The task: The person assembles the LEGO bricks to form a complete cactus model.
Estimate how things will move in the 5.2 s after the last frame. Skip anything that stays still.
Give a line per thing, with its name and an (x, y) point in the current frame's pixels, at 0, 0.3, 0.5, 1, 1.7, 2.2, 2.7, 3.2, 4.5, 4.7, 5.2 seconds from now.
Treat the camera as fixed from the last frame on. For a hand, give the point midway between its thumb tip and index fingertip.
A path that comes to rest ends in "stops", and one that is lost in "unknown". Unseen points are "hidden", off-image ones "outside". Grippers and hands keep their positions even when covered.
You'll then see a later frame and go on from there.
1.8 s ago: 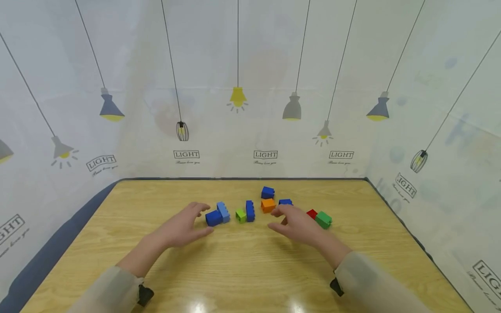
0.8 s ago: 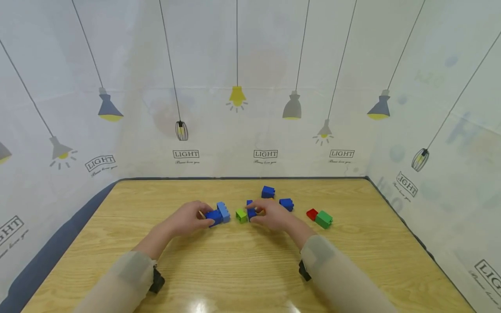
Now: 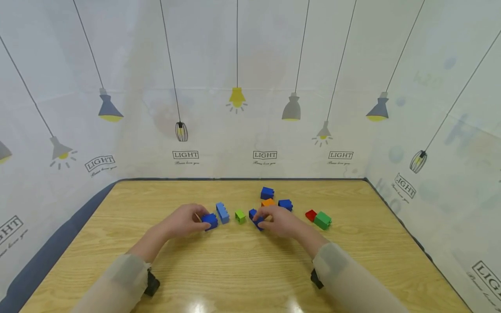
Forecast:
dark blue square brick: (210, 221) (208, 223) (208, 225) (214, 229) (233, 245) (247, 254) (256, 260) (259, 261) (260, 255) stops
dark blue long brick: (256, 218) (259, 223) (261, 227) (268, 234) (273, 239) (273, 240) (273, 240) (274, 239) (268, 241) stops
left hand: (213, 219) (212, 221) (211, 223) (218, 225) (232, 241) (243, 249) (253, 255) (257, 256) (258, 244) (258, 244) (258, 239)
right hand: (257, 220) (260, 224) (263, 225) (271, 231) (276, 237) (277, 237) (273, 235) (271, 235) (265, 235) stops

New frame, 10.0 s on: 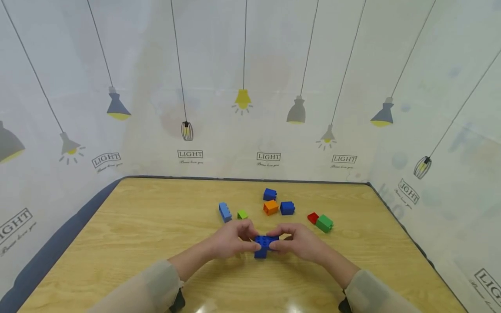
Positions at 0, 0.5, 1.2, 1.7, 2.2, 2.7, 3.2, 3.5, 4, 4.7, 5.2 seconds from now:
lime green square brick: (243, 216) (243, 216) (243, 216) (243, 216) (243, 216) (243, 214) (244, 211) (244, 211) (241, 215) (246, 224) (254, 231)
left hand: (259, 237) (259, 237) (255, 231) (242, 211) (245, 210) (248, 213) (248, 207) (247, 207) (244, 211) (247, 220) (255, 227)

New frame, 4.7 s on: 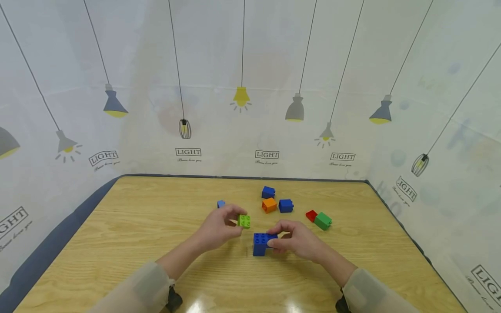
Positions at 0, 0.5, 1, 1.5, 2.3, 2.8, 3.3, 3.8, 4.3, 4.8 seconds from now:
lime green square brick: (244, 222) (252, 229) (261, 236) stops
left hand: (246, 219) (253, 225) (262, 231) (263, 230) (263, 231) (263, 231) (263, 231) (262, 230) (262, 230) (241, 212)

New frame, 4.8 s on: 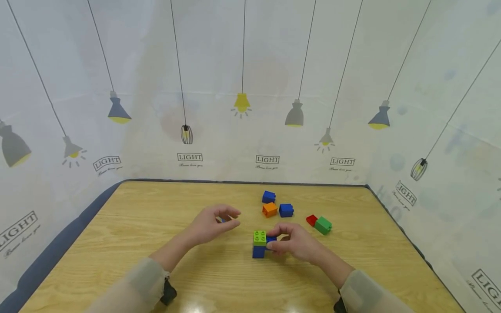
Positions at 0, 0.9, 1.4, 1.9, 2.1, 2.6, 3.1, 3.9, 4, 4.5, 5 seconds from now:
light blue long brick: (223, 219) (225, 215) (224, 213) (221, 212) (221, 212) (225, 211) (230, 212) (240, 212) (241, 213) (248, 221) (253, 230)
left hand: (241, 216) (231, 206) (228, 210) (227, 209) (227, 208) (232, 206) (239, 208) (249, 210) (250, 211) (256, 218) (261, 226)

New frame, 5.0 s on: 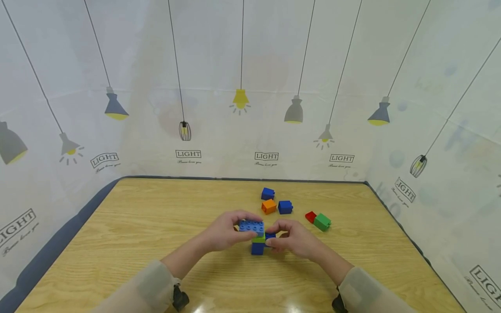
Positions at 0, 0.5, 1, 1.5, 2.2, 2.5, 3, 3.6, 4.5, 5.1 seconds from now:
left hand: (260, 223) (263, 223) (263, 225) (263, 225) (263, 226) (263, 226) (263, 226) (263, 226) (255, 209) (259, 202)

